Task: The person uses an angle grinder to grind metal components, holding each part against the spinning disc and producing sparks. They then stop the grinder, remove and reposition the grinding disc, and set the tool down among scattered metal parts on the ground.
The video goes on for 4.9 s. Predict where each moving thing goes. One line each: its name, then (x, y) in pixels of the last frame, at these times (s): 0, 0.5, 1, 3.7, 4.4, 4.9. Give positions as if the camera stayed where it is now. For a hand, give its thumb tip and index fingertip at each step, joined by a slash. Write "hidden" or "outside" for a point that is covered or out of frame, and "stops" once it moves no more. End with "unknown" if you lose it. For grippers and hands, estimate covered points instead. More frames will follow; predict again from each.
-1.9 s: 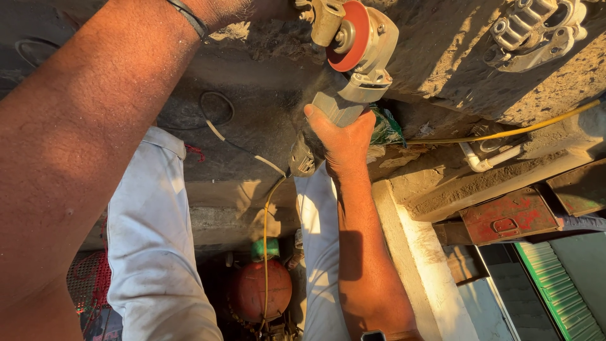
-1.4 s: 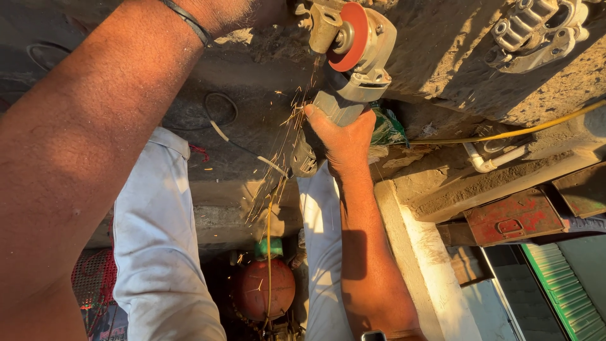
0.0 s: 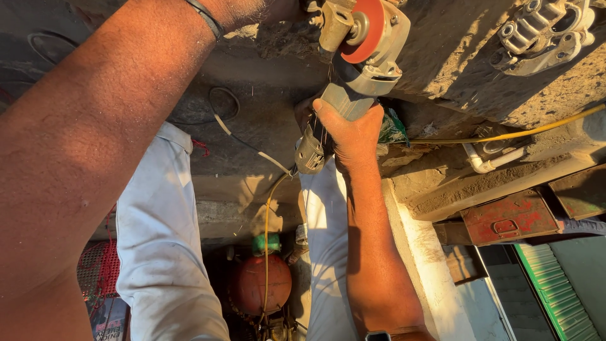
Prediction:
grey angle grinder: (346, 97) (345, 96) (371, 97) (362, 98) (370, 109) (352, 116)
brass-coloured metal motor part: (331, 24) hidden hidden outside outside outside
small worn red grinding disc: (362, 29) (359, 26) (407, 24) (396, 29) (415, 46) (396, 58)
round metal lock nut: (356, 28) (353, 27) (404, 23) (392, 28) (412, 45) (394, 57)
right hand: (317, 105)/(331, 92) (316, 104)/(329, 92) (344, 104)/(348, 84) (339, 103)/(339, 92) (352, 112)/(353, 98) (336, 117)/(339, 99)

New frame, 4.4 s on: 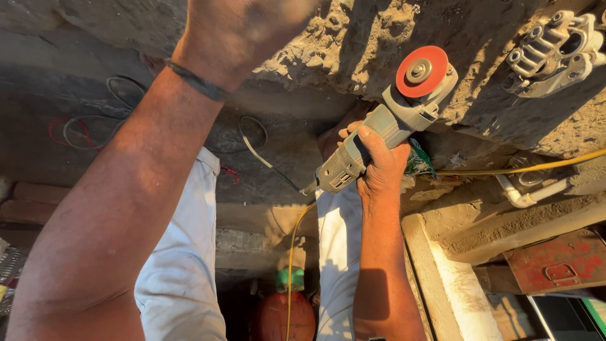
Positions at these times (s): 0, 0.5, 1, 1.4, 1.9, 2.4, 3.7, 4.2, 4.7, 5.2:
grey angle grinder: (383, 129) (366, 135) (366, 133) (327, 139) (242, 77) (198, 68) (193, 68) outside (256, 2) outside
small worn red grinding disc: (421, 72) (404, 83) (411, 84) (363, 94) outside outside outside hidden outside outside
round metal lock nut: (419, 71) (402, 82) (410, 83) (361, 94) outside outside outside hidden outside outside
right hand: (365, 130)/(368, 120) (351, 135)/(355, 121) (354, 130)/(359, 119) (311, 149)/(315, 118) (331, 102)/(342, 93) outside outside outside (306, 19)/(309, 2) outside

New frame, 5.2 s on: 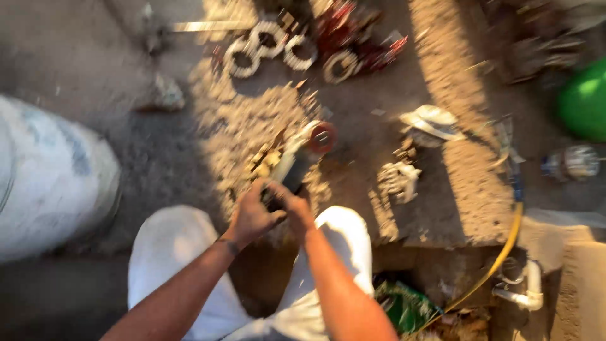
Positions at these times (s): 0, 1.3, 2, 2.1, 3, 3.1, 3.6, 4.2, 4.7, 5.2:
grey angle grinder: (290, 170) (261, 187) (262, 181) (261, 181) (258, 180) (259, 180) (259, 182) stops
small worn red grinding disc: (321, 138) (280, 143) (278, 137) (278, 137) (274, 137) (273, 137) (274, 138) (273, 136) (274, 137) (280, 141)
round metal lock nut: (323, 137) (282, 143) (281, 137) (281, 136) (277, 137) (276, 137) (277, 137) (276, 136) (278, 136) (282, 142)
left hand: (286, 208)/(276, 187) (263, 169)/(266, 154) (262, 163)/(255, 141) (263, 163)/(255, 140) (257, 160)/(245, 141) (258, 159)/(246, 139) (260, 161)/(245, 138) (260, 159)/(247, 140) (259, 161)/(250, 142) (267, 166)/(255, 144)
right hand: (276, 187)/(269, 187) (250, 205)/(257, 186) (245, 215)/(253, 200) (246, 215)/(256, 200) (243, 213)/(252, 204) (242, 214)/(251, 205) (242, 214)/(251, 205) (243, 212)/(253, 203) (244, 212)/(255, 204) (313, 149)/(310, 160)

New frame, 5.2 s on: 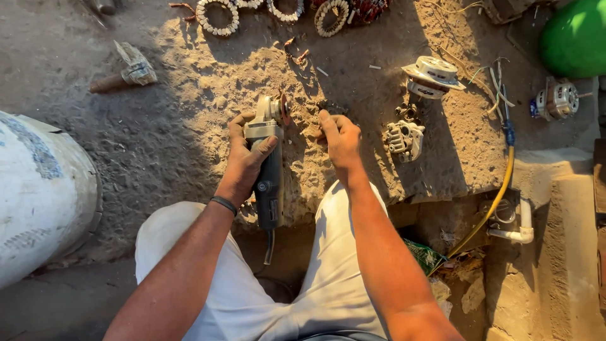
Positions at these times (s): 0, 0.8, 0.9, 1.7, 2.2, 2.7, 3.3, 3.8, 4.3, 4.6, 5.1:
grey angle grinder: (268, 161) (264, 154) (262, 149) (261, 177) (258, 146) (253, 152) (257, 156) (263, 160) (255, 162) (267, 170) (262, 163)
small worn red grinding disc: (283, 109) hidden hidden hidden hidden (271, 94) (280, 101) (286, 111) (282, 108) (305, 125) (294, 113)
flat metal grinder spanner: hidden hidden hidden outside (304, 98) (296, 108) (288, 114) (288, 121) (295, 118) (323, 111) (310, 116)
round metal lock nut: (286, 109) hidden hidden hidden hidden (272, 94) hidden hidden (285, 109) (309, 126) (298, 113)
left hand: (274, 139)/(253, 115) (275, 134)/(260, 109) (273, 125)/(259, 103) (261, 115)/(265, 101) (257, 124)/(268, 98) (250, 120)/(243, 100) (264, 134)/(248, 106) (264, 133)/(256, 112) (247, 127)/(253, 112) (270, 135)/(271, 120) (259, 129)/(260, 113)
right hand: (321, 114)/(315, 127) (307, 81)/(309, 65) (271, 74)/(274, 57) (16, 110)/outside (312, 113)/(316, 104) (299, 119)/(300, 113) (293, 122)/(292, 125) (292, 121)/(288, 147) (295, 128)/(293, 131) (323, 119)/(332, 93) (297, 155)/(300, 149)

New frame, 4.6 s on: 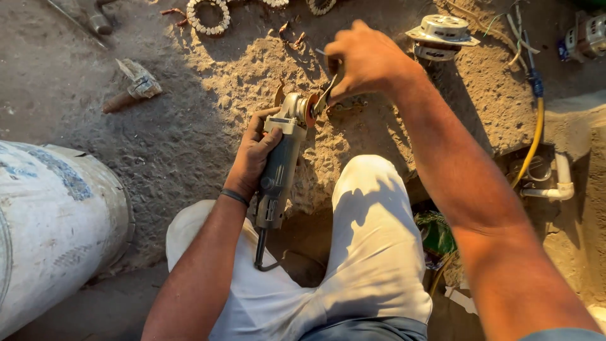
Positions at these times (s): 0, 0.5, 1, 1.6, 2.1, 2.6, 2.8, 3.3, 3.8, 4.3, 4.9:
grey angle grinder: (281, 159) (275, 154) (278, 153) (277, 154) (277, 153) (279, 154) (280, 156) (281, 154) (289, 142) (286, 142) (283, 179)
small worn red grinding disc: (312, 110) (300, 99) (298, 100) (298, 104) (297, 105) hidden hidden hidden hidden outside outside
flat metal grinder spanner: (328, 92) (314, 100) (311, 85) (307, 65) (310, 134) (314, 129) stops
round metal lock nut: (315, 110) (303, 99) (303, 100) (303, 104) (305, 102) hidden hidden hidden hidden hidden hidden
left hand: (278, 126)/(278, 110) (267, 121)/(266, 105) (274, 123)/(271, 108) (272, 123)/(269, 109) (273, 124)/(269, 109) (275, 125)/(271, 109) (278, 126)/(273, 111) (278, 125)/(273, 112) (278, 95)/(269, 81) (270, 89)/(258, 72) (267, 96)/(270, 78)
right hand: (329, 100)/(334, 72) (308, 140)/(310, 134) (334, 109)/(306, 115) (339, 88)/(316, 98) (327, 109)/(301, 88) (313, 97)/(318, 100) (308, 112)/(309, 96) (308, 109)/(303, 102) (254, 90)/(243, 75) outside outside

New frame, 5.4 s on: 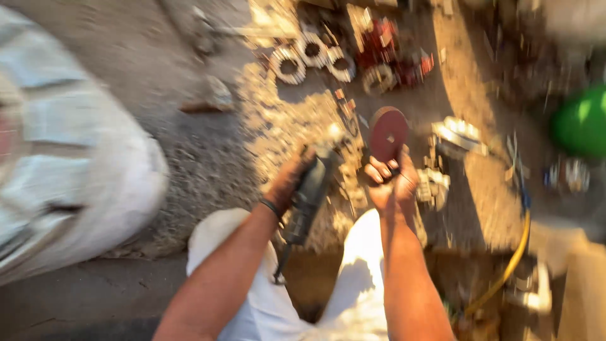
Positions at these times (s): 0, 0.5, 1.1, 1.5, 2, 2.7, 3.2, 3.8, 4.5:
large red grinding disc: (388, 135) (348, 151) stops
round metal lock nut: hidden hidden hidden (374, 159) (375, 156) (377, 152) (357, 155) (356, 155) (351, 152)
left hand: (311, 150)/(312, 142) (313, 156)/(318, 145) (317, 159)/(323, 149) (313, 155)/(319, 146) (318, 157)/(323, 150) stops
right hand: (406, 143)/(398, 154) (367, 154)/(362, 160) (360, 155)/(356, 160) (374, 161)/(371, 155) (355, 158)/(350, 162) (381, 154)/(376, 152) (361, 155)/(361, 150) (362, 155)/(363, 159) (383, 149)/(378, 170)

